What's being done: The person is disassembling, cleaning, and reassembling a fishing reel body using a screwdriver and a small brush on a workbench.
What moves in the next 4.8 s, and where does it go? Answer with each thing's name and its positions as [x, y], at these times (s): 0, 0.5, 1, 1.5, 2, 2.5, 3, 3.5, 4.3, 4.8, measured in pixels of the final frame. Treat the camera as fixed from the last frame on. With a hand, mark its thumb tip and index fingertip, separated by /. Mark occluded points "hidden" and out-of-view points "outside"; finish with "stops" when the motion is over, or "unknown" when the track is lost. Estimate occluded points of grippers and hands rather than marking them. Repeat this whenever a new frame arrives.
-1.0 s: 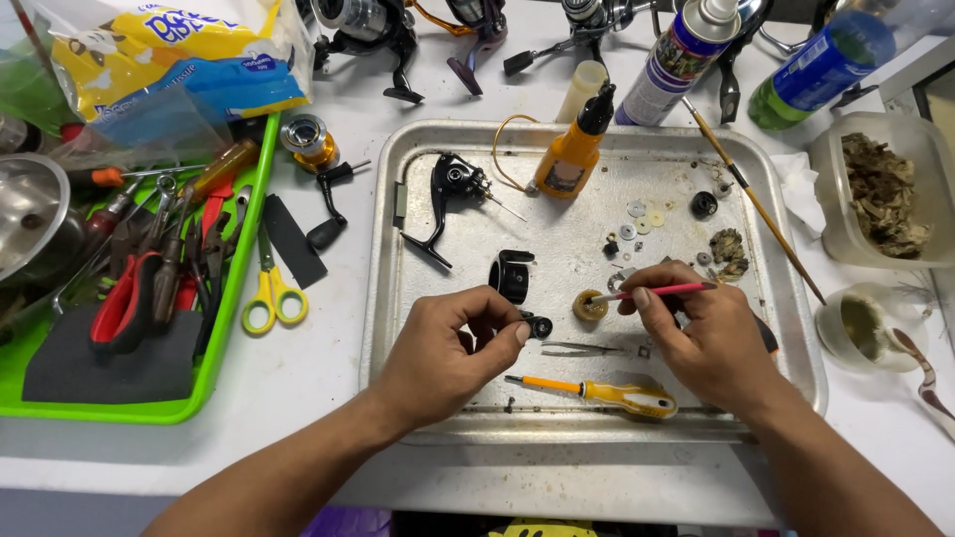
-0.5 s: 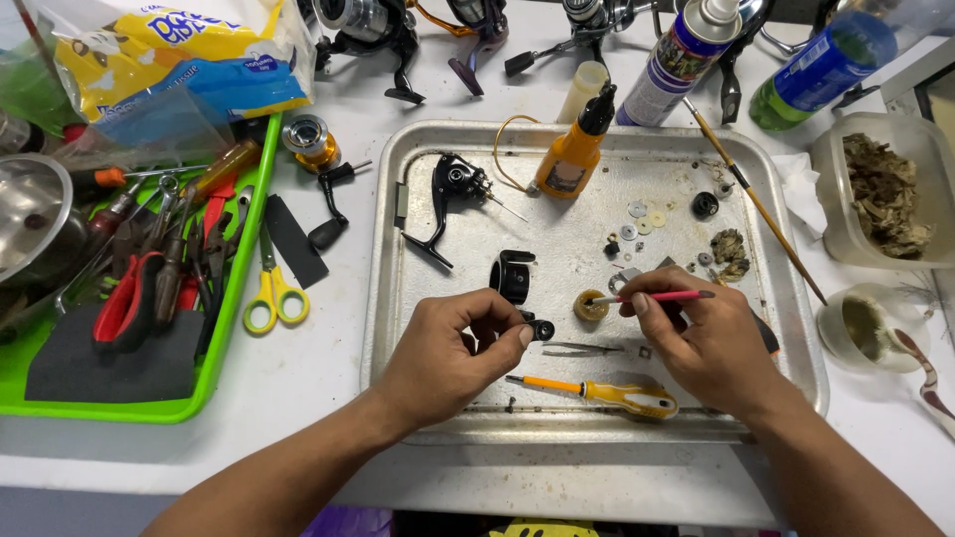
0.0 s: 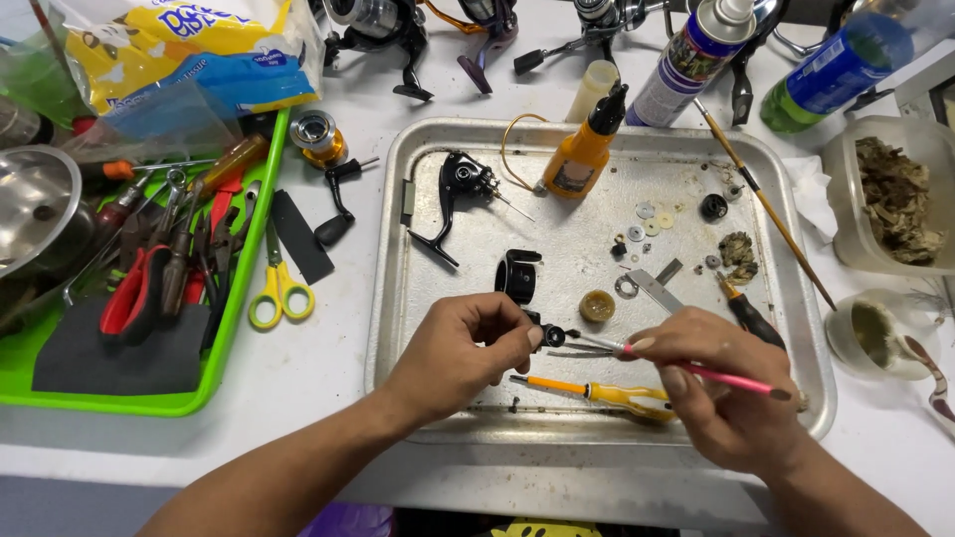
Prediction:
small pink-handled brush: [680, 365] [666, 382] [670, 391] [664, 395] [679, 387] [668, 398] [663, 367] [650, 397] [664, 302] [653, 303]
small black reel part: [549, 336] [554, 345] [555, 347] [558, 350] [556, 350] [555, 345] [559, 355] [558, 356] [553, 343] [555, 346]
left hand: [540, 331]/[531, 352] [546, 345]/[537, 358] [547, 346]/[538, 358] [549, 351]/[538, 366] [546, 344]/[542, 360] [545, 339]/[537, 355] [552, 356]/[539, 369] [550, 351]/[539, 369] [540, 339]/[536, 353] [545, 343]/[539, 356]
right hand: [664, 368]/[643, 354] [645, 382]/[619, 363] [647, 390]/[622, 374] [641, 390]/[617, 368] [662, 384]/[640, 373] [644, 396]/[622, 371] [643, 368]/[617, 361] [634, 400]/[611, 374] [650, 306]/[641, 304] [637, 308]/[630, 303]

